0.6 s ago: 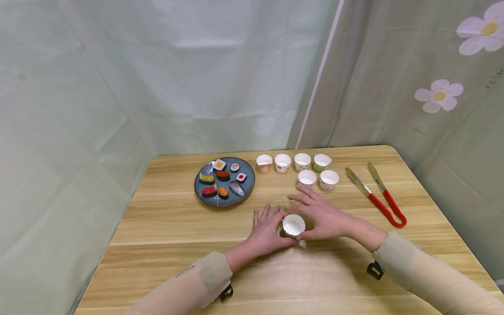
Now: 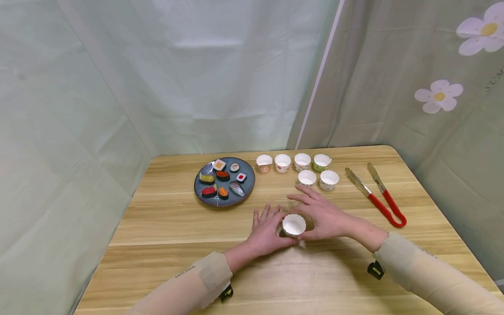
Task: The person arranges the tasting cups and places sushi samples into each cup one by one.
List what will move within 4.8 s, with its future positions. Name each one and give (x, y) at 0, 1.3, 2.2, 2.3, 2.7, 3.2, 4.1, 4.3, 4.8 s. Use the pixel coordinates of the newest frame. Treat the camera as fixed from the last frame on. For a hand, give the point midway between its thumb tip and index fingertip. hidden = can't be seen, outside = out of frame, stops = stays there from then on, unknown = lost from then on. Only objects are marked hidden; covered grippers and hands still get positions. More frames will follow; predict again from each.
white patterned paper cup: (294, 226) (300, 203) (286, 177) (286, 177) (285, 179) stops
right hand: (286, 227) (292, 202) (278, 179) stops

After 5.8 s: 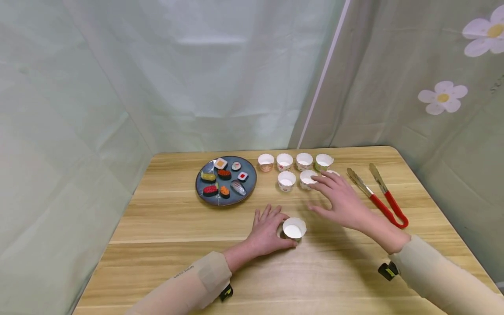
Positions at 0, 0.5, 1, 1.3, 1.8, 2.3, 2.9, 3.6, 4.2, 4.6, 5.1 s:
light green paper cup: (294, 230) (294, 230) (294, 231) (293, 229) (282, 209) (267, 181) (268, 176) (267, 178) stops
left hand: (285, 233) (285, 233) (287, 232) (285, 231) (275, 210) (259, 180) (258, 175) (258, 176) (258, 177) (252, 163) (227, 151)
right hand: (301, 197) (308, 210) (309, 218) (309, 218) (310, 220) (311, 221) (312, 220) (309, 225) (309, 225) (321, 209) (341, 189)

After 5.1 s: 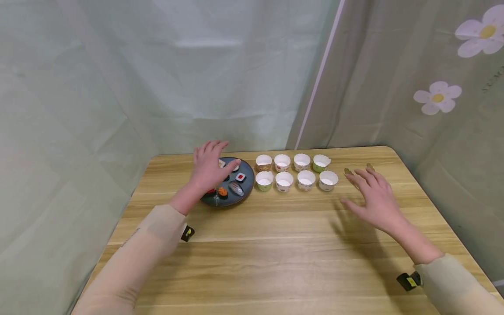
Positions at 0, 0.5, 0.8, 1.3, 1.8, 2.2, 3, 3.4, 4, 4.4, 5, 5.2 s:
red-handled metal tongs: (379, 198) (379, 198) (379, 198) (379, 198) (379, 198) (378, 198) (378, 197) (378, 198) (378, 198) (379, 198) (383, 189) (381, 179)
left hand: (224, 152) (191, 158) (178, 163) (174, 177) (178, 183) (180, 183) (187, 184) stops
right hand: (337, 189) (357, 176) (361, 174) (367, 178) (367, 190) (366, 197) (368, 199) (368, 201) (369, 204) (369, 205) (374, 196) (371, 184)

